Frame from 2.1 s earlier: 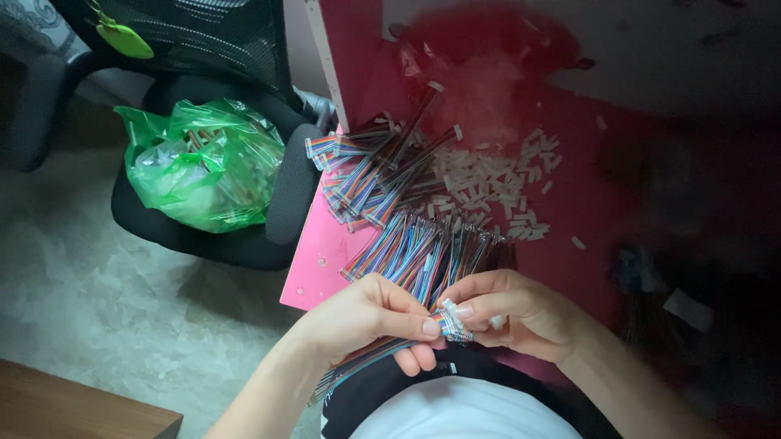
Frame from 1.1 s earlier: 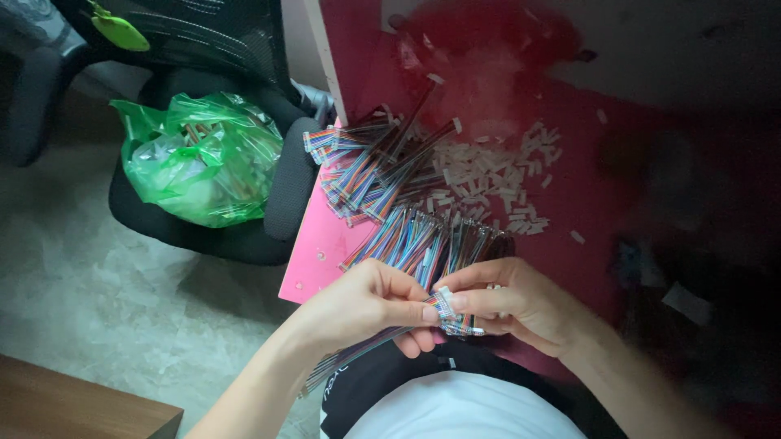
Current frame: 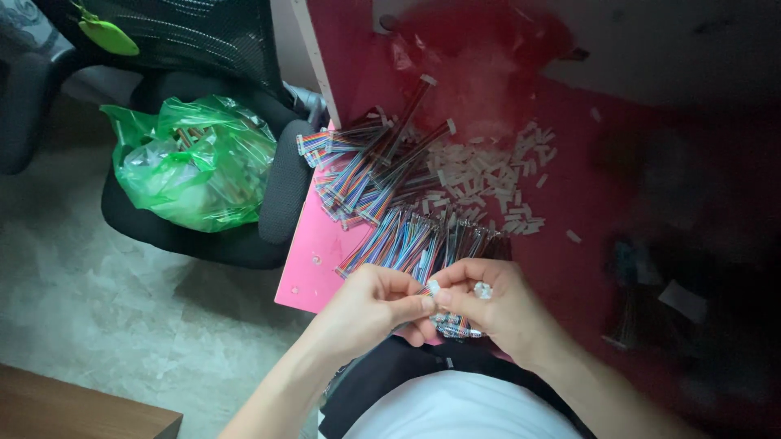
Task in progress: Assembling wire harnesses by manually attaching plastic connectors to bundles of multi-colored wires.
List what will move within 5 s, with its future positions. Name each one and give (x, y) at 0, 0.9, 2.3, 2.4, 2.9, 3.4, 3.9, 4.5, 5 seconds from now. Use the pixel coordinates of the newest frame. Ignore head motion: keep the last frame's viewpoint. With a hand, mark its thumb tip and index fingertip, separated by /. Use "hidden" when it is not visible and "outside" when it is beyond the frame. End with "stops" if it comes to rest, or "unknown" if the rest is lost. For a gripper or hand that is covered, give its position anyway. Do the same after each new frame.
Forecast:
rainbow ribbon cable: (370, 338) (371, 335) (371, 339) (371, 339) (367, 325) (364, 317) (369, 302) (370, 308) (375, 309)
handful of white connectors: (483, 290) (483, 291) (481, 290) (480, 291) (479, 286) (482, 279) (486, 274) stops
left hand: (434, 301)/(437, 318) (427, 311)/(408, 327) (433, 314)/(419, 331) (436, 311)/(422, 329) (426, 304)/(414, 304) (422, 305)/(411, 297) (428, 304)/(416, 293) (424, 312)/(423, 287) (427, 305)/(417, 288)
right hand: (440, 297)/(434, 290) (447, 300)/(434, 296) (446, 300)/(432, 297) (442, 301)/(429, 298) (440, 293)/(428, 289) (444, 285)/(434, 279) (452, 276)/(442, 274) stops

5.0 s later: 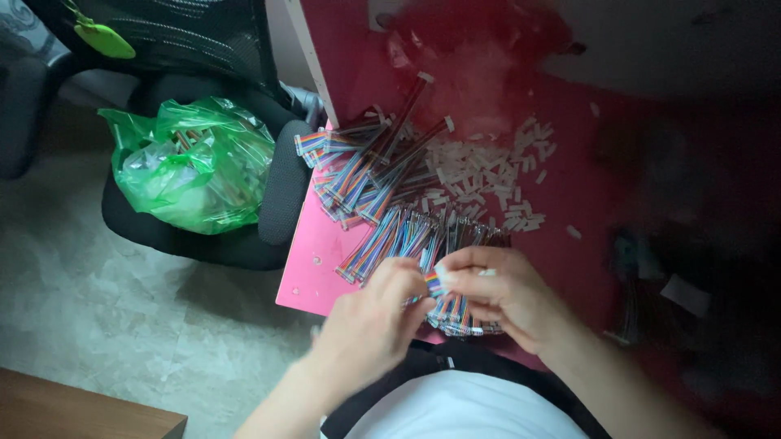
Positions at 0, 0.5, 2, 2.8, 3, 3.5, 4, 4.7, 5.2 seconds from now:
rainbow ribbon cable: (375, 306) (385, 124) stops
rainbow ribbon cable: hidden hidden (411, 330) (417, 337) (415, 338) (392, 336) (400, 357) (394, 348) (373, 360)
white plastic connector: (441, 276) (420, 92) stops
white plastic connector: hidden hidden hidden hidden hidden hidden (449, 286) (442, 295) (449, 309)
handful of white connectors: (488, 272) (518, 254) hidden hidden hidden hidden (461, 305) (467, 292) (483, 321)
left hand: (427, 303)/(417, 286) (387, 292)/(359, 267) (436, 283)/(448, 290) (441, 286)/(455, 294) (440, 286)/(454, 294) (426, 278)/(434, 289) (436, 318)/(448, 323) (424, 307)/(440, 313) (428, 321)/(434, 333)
right hand: (450, 279)/(442, 277) (512, 218)/(498, 227) (438, 253)/(422, 268) (456, 255)/(435, 268) (456, 256)/(435, 276) (453, 253)/(427, 265) (454, 286)/(441, 277) (452, 298)/(434, 287) (463, 308)/(444, 309)

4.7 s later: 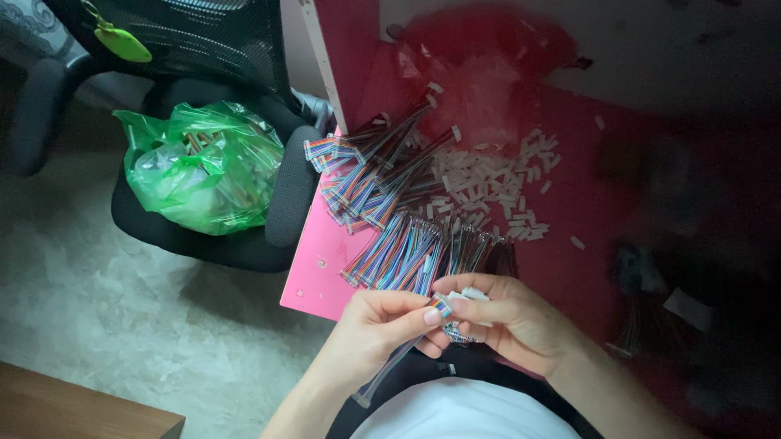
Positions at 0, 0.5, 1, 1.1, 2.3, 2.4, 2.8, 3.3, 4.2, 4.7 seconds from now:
rainbow ribbon cable: (400, 350) (379, 361) (379, 359) (379, 359) (374, 352) (375, 351) (377, 349) (379, 344) (374, 188) (386, 157)
white plastic connector: (449, 299) (456, 313) (455, 314) (455, 311) (447, 304) (445, 303) (443, 301) (440, 301) (383, 180) (355, 122)
handful of white connectors: (473, 296) (490, 326) (488, 325) (488, 323) (488, 301) (487, 300) (484, 300) (480, 301) (498, 263) (465, 322)
left hand: (432, 311)/(447, 317) (436, 325)/(441, 336) (435, 326)/(442, 341) (436, 327)/(441, 342) (438, 322)/(435, 338) (438, 321)/(434, 338) (444, 320)/(442, 338) (435, 318)/(435, 340) (386, 206)/(381, 197) (388, 314)/(370, 310)
right hand: (459, 302)/(441, 290) (471, 312)/(451, 313) (470, 313)/(450, 311) (470, 311)/(451, 309) (460, 309)/(449, 305) (454, 310)/(447, 309) (450, 312)/(445, 310) (444, 314)/(443, 313) (490, 236)/(477, 242) (438, 291)/(425, 305)

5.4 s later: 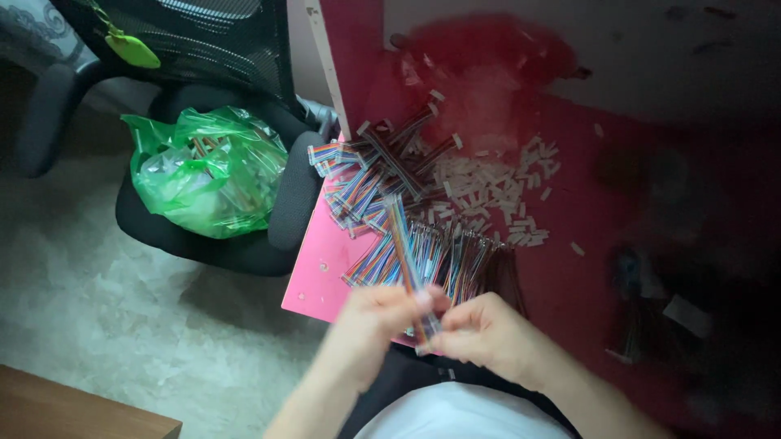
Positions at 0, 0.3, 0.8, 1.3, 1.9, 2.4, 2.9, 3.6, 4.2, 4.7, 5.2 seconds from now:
rainbow ribbon cable: (409, 268) (402, 323) (410, 349) (414, 363) (392, 364) (383, 370) (376, 365) (370, 361) (369, 361) (368, 358) (376, 358)
white plastic connector: hidden hidden hidden hidden (442, 281) (445, 304) (448, 312) (450, 315) (445, 314) (444, 309) (443, 303)
handful of white connectors: hidden hidden hidden hidden (469, 319) (476, 332) (499, 330) hidden hidden (494, 306) (491, 310)
left hand: (422, 293)/(435, 295) (396, 261)/(414, 269) (442, 306)/(446, 318) (444, 305)/(453, 320) (426, 315)/(442, 324) (433, 325)/(445, 334) (432, 329)/(438, 346) (433, 326)/(436, 344) (436, 331)/(438, 346) (437, 335)/(436, 347) (443, 327)/(442, 340)
right hand: (433, 344)/(427, 353) (442, 334)/(441, 354) (446, 273)/(429, 291) (448, 284)/(432, 292) (457, 291)/(434, 284) (458, 308)/(435, 312) (462, 314)/(445, 312) (461, 313)/(443, 317) (458, 312)/(442, 315) (454, 316)/(443, 311) (447, 312)/(445, 314)

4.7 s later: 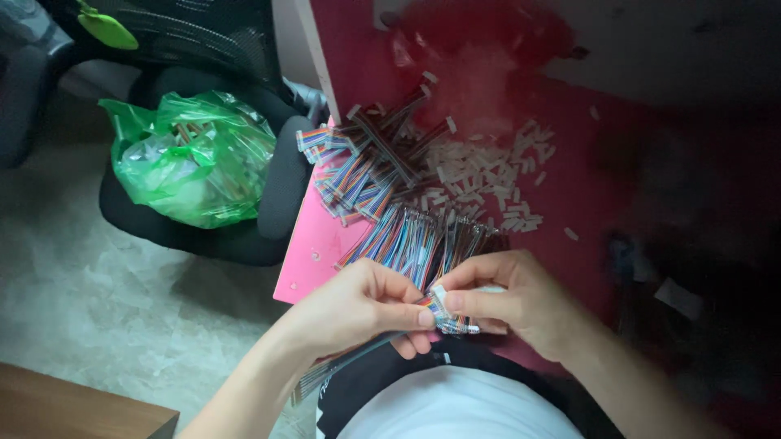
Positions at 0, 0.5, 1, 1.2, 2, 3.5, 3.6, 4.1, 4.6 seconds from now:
rainbow ribbon cable: (361, 345) (370, 345) (374, 335) (376, 328) (381, 158) stops
rainbow ribbon cable: hidden hidden hidden hidden hidden (410, 310) (416, 323) (421, 330) (419, 332)
white plastic connector: (439, 294) (438, 289) (438, 292) (438, 282) (405, 115) stops
handful of white connectors: (491, 290) (488, 295) (486, 295) (486, 289) (498, 286) hidden hidden (506, 299) (498, 299)
left hand: (432, 321)/(431, 333) (439, 313)/(438, 326) (437, 306)/(433, 328) (438, 297)/(427, 321) (399, 314)/(380, 301) (428, 274)/(445, 284) (447, 291)/(457, 305) (446, 288)/(462, 295) (442, 292)/(455, 302)
right hand: (450, 301)/(438, 296) (443, 297)/(441, 299) (444, 304)/(439, 303) (446, 290)/(438, 287) (478, 253)/(469, 264) (470, 286)/(440, 296) (475, 248)/(466, 289) (469, 246)/(470, 295) (463, 242)/(500, 303)

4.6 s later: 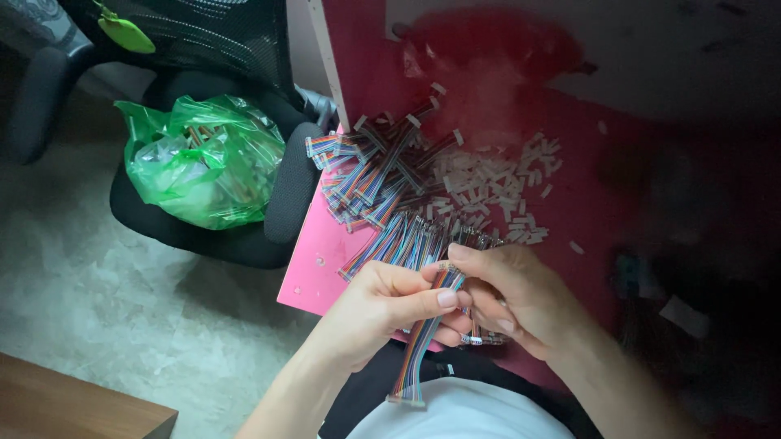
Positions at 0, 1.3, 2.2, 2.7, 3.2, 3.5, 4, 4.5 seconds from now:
rainbow ribbon cable: (423, 334) (390, 313) (369, 317) (367, 321) stops
white plastic connector: hidden (440, 266) (445, 284) (440, 280) (440, 285) (446, 289) (446, 286) (444, 283)
handful of white connectors: (503, 304) hidden hidden hidden hidden hidden hidden (482, 275)
left hand: (447, 295)/(460, 306) (430, 282)/(440, 292) (424, 299)/(427, 312) (427, 300)/(429, 312) (426, 302)/(428, 314) (428, 305)/(432, 318) (434, 300)/(438, 314) (431, 301)/(429, 316)
right hand: (469, 246)/(504, 307) (449, 262)/(443, 263) (460, 283)/(441, 279) (453, 279)/(441, 280) (450, 290)/(440, 293) (457, 293)/(445, 294) (455, 287)/(443, 286) (453, 287)/(442, 285)

